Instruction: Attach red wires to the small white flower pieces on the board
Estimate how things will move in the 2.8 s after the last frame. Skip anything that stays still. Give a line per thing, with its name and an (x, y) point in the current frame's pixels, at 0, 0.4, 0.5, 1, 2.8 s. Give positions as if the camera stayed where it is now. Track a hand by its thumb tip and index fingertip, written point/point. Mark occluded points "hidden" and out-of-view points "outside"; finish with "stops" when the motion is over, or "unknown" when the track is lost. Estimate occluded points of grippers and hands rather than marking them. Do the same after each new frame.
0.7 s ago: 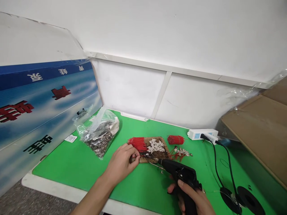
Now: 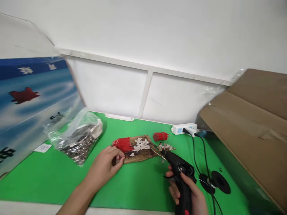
black soldering gun: (182, 174) (191, 176) (190, 174) (192, 176) hidden
small white flower piece: (132, 155) (132, 155) (132, 155) (141, 162) hidden
short red wire: (126, 155) (127, 156) (127, 156) (135, 162) hidden
left hand: (124, 158)/(123, 160) (125, 158)/(123, 160) (125, 158)/(123, 160) (133, 163)/(131, 166) (137, 144)/(136, 144)
right hand: (182, 173)/(172, 169) (192, 175)/(181, 168) stops

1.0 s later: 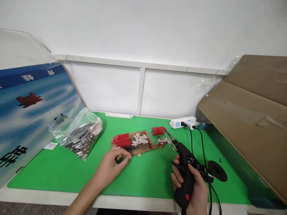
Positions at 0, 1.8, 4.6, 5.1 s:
left hand: (130, 156)/(129, 159) (135, 139)/(135, 139) (126, 147)/(129, 145) (120, 140)/(121, 142)

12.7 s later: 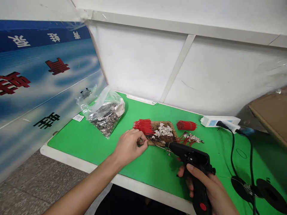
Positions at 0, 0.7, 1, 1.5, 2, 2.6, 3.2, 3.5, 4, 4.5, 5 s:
black soldering gun: (195, 162) (194, 163) (195, 163) (195, 163) (196, 163) (214, 168) (220, 170) (227, 173) (229, 174) (227, 173) (225, 171)
short red wire: (148, 139) (148, 139) (148, 139) (148, 140) (148, 140) (148, 139) (148, 139) (159, 144) hidden hidden hidden
left hand: (146, 141)/(144, 144) (145, 141)/(144, 143) (145, 141)/(144, 143) (145, 142)/(143, 143) (145, 142)/(144, 144) (145, 141)/(143, 144) (146, 140)/(144, 143) (158, 143)/(157, 145) (162, 133)/(173, 139) (145, 124)/(149, 132) (162, 123)/(162, 123)
right hand: (188, 163)/(179, 174) (188, 163)/(177, 170) (188, 163)/(179, 172) (188, 162)/(179, 169) (188, 164)/(176, 164) (213, 172)/(200, 164) (221, 172)/(204, 161) (232, 174)/(212, 161) (234, 174)/(214, 161) (230, 172)/(211, 159) (230, 173)/(210, 161)

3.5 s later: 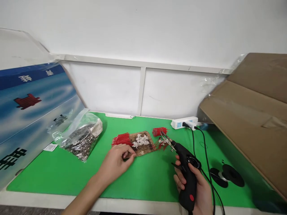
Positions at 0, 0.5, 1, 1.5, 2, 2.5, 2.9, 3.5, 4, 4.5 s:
left hand: (134, 154)/(134, 157) (135, 143)/(144, 147) (122, 139)/(126, 145) (138, 135)/(139, 134) (138, 135)/(139, 135) (138, 136)/(138, 134) (132, 144)/(135, 142) (130, 151)/(128, 152) (120, 141)/(121, 142) (119, 145)/(120, 146)

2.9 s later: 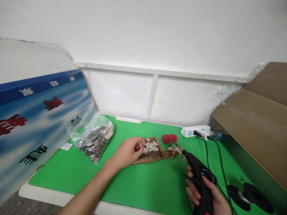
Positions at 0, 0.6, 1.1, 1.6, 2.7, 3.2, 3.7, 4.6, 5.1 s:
black soldering gun: (200, 175) (201, 176) (200, 175) (200, 175) (191, 175) (178, 173) stops
short red wire: hidden hidden hidden (133, 148) (134, 156) stops
left hand: (142, 149)/(145, 147) (139, 156)/(137, 157) (130, 145)/(130, 146) (130, 149)/(130, 150) (129, 160)/(130, 161) (129, 162)/(130, 163) stops
right hand: (202, 177)/(189, 168) (202, 179)/(189, 169) (201, 178)/(190, 169) (201, 179)/(189, 170) (190, 177)/(181, 172) (173, 177)/(164, 183) (172, 177)/(165, 185) (171, 178)/(167, 192) (171, 178)/(171, 196)

